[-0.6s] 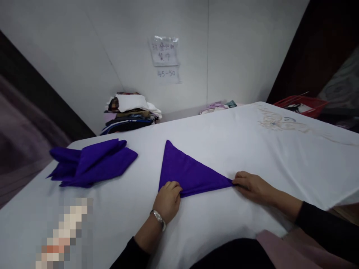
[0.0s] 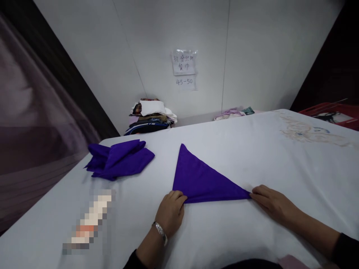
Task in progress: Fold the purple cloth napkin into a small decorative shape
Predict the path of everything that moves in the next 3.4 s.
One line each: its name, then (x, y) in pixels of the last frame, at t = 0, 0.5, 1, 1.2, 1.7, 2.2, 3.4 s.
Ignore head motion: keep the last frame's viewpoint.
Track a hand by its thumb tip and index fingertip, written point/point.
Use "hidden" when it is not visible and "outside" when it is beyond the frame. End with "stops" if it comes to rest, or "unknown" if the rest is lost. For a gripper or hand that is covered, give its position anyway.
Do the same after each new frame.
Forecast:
left hand: (180, 205)/(189, 199) (183, 203)/(190, 195) (238, 226)/(228, 193) (237, 227)/(228, 195) (238, 227)/(228, 195) (236, 226)/(228, 195) (187, 195)/(178, 181)
right hand: (255, 199)/(250, 202) (256, 200)/(249, 201) (256, 202)/(248, 200) (256, 202)/(246, 195) (234, 218)/(224, 196) (244, 219)/(234, 199) (245, 219)/(234, 198)

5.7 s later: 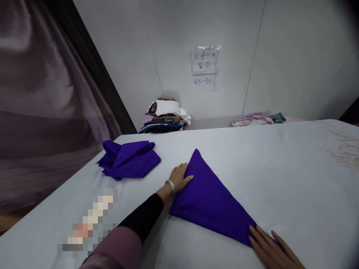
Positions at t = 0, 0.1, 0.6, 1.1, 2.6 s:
purple cloth napkin: (209, 199) (209, 199) (209, 197) (210, 201) (204, 208)
left hand: (192, 176)/(188, 164) (188, 189)/(186, 173) (167, 219)/(171, 209) (174, 216)/(181, 213) (163, 233)/(172, 231)
right hand: outside/(246, 245) outside/(247, 244) outside/(250, 241) outside/(253, 239) outside/(254, 246)

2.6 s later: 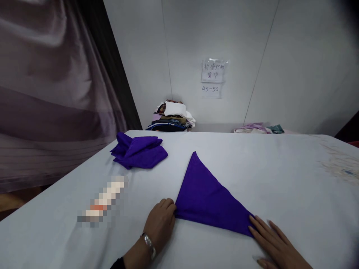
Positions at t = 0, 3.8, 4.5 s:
purple cloth napkin: (206, 197) (200, 202) (201, 197)
left hand: (169, 215)/(177, 214) (191, 151)/(191, 151) (190, 151)/(193, 151)

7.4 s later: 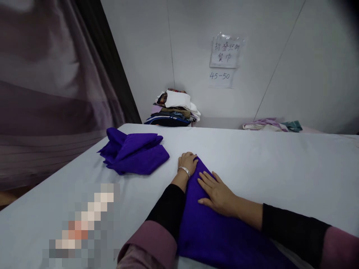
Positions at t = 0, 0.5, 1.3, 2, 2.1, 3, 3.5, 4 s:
purple cloth napkin: (212, 218) (211, 211) (216, 217) (223, 221) (223, 223) (217, 221) (205, 202) (200, 198)
left hand: (197, 160)/(198, 157) (197, 159)/(198, 156) (186, 237)/(190, 213) (181, 252)/(195, 242) (180, 252)/(196, 241) (175, 255)/(191, 246) (173, 258)/(178, 233) (174, 246)/(176, 227)
right hand: (199, 204)/(196, 181) outside/(201, 223) outside/(266, 268) outside outside (318, 265)/(296, 245) (214, 157)/(210, 152) (199, 160)/(195, 156)

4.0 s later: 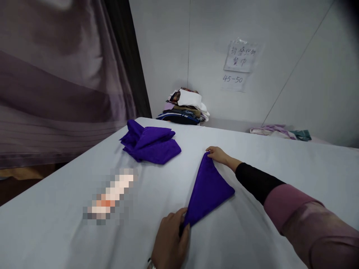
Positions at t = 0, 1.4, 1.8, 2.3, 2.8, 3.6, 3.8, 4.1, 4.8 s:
left hand: (186, 225)/(189, 210) (186, 227)/(188, 214) (185, 226)/(187, 213) (185, 225)/(187, 213) (186, 225)/(186, 221) stops
right hand: (209, 156)/(205, 153) (208, 154)/(206, 152) (207, 157)/(205, 155) (209, 156)/(207, 155) (208, 156)/(208, 155) (208, 154)/(206, 153) (207, 154)/(204, 152) (206, 156)/(203, 154) (201, 154)/(200, 151)

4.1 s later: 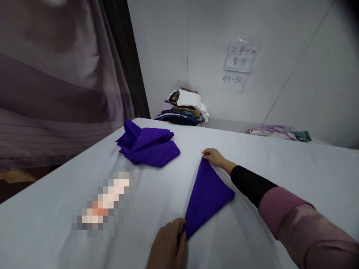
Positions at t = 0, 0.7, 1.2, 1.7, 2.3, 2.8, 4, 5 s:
purple cloth napkin: (208, 195) (207, 195) (213, 192) (220, 155) (226, 198) (225, 199) (227, 197) (228, 195)
left hand: (182, 233)/(185, 224) (181, 229)/(185, 223) (185, 220)/(183, 213) (178, 174)/(177, 175) (183, 212)/(189, 210) (178, 213)/(180, 209) (219, 210)/(223, 205) (218, 211)/(220, 211)
right hand: (204, 157)/(201, 155) (200, 155)/(199, 153) (221, 148)/(219, 150) (270, 146)/(261, 142) (278, 217)/(267, 214) (279, 220)/(267, 213) (280, 218)/(267, 214) (276, 222)/(266, 212)

